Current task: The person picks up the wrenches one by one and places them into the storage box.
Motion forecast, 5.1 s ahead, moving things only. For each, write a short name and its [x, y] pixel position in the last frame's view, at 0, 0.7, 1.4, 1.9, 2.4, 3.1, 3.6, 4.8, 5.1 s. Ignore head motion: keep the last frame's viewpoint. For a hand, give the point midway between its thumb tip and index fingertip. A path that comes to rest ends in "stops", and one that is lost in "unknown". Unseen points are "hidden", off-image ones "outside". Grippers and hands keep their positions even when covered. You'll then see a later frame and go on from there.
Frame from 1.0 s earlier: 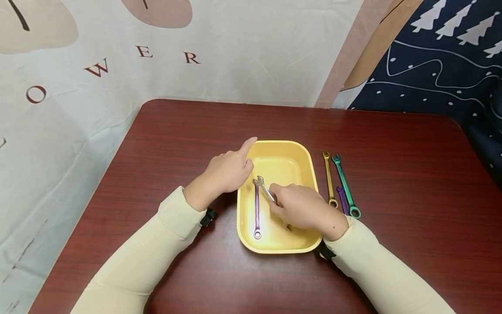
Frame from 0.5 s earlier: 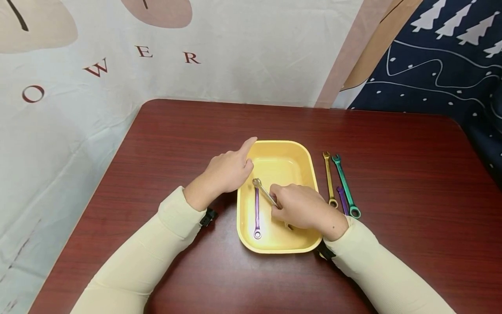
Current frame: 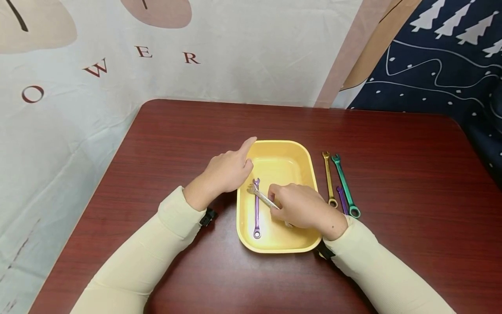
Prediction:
silver open-end wrench: [272, 206] [272, 202] [275, 196] [274, 199] [272, 201] [269, 203] [264, 207] stops
right hand: [266, 208] [267, 204] [271, 198] [264, 199] [263, 203] [260, 203] [258, 207] [263, 195] [266, 192]

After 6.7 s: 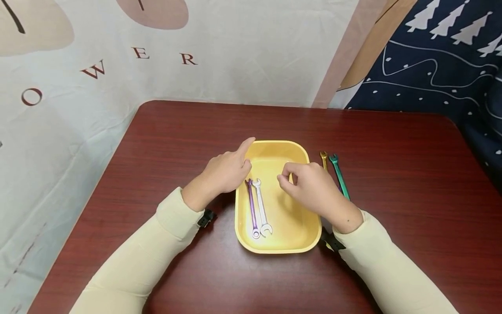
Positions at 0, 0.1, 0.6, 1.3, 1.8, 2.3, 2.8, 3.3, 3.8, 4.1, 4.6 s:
right hand: [275, 182] [277, 181] [280, 179] [284, 174] [286, 172] [291, 169] [297, 164] [301, 163] [313, 165] [317, 166] [319, 172]

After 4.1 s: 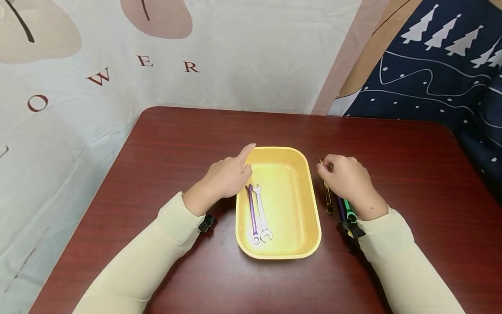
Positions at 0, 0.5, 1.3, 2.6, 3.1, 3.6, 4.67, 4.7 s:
right hand: [317, 172] [318, 177] [318, 184] [320, 190] [321, 191] stops

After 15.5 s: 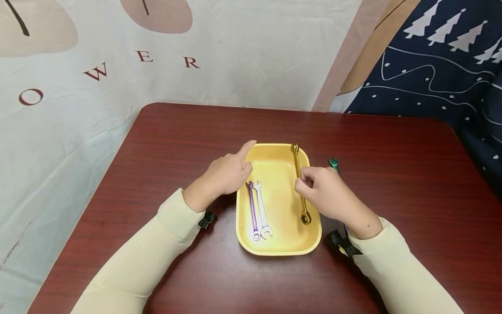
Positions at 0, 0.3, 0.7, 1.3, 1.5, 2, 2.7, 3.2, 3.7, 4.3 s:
gold ratchet wrench: [300, 183] [292, 187] [281, 191] [271, 196] [271, 197] [270, 202] [270, 203] [273, 205] stops
right hand: [300, 185] [291, 189] [279, 194] [269, 198] [267, 199] [266, 204] [265, 205] [267, 207] stops

